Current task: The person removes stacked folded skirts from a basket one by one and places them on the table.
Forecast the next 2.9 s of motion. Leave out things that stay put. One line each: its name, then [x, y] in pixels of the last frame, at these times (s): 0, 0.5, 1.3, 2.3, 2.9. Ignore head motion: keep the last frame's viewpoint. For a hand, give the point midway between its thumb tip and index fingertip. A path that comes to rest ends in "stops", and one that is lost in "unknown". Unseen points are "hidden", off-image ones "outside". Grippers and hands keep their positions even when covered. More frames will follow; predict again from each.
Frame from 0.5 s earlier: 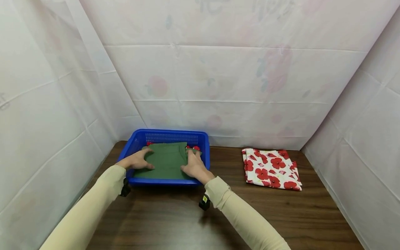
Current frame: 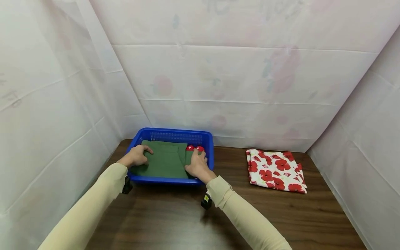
folded green skirt: [165, 160] [165, 161] [169, 162] [170, 160] [174, 155]
left hand: [144, 159] [146, 161] [158, 160] [156, 159] [157, 152]
right hand: [185, 157] [181, 159] [176, 163] [178, 161] [180, 154]

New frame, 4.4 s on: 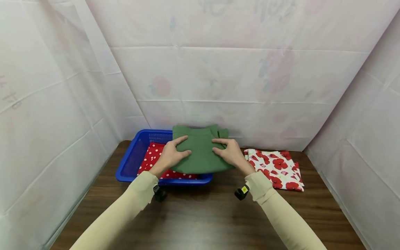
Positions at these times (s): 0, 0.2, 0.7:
folded green skirt: [200, 150] [204, 151] [218, 154]
left hand: [184, 143] [188, 143] [204, 146]
right hand: [207, 144] [211, 144] [224, 147]

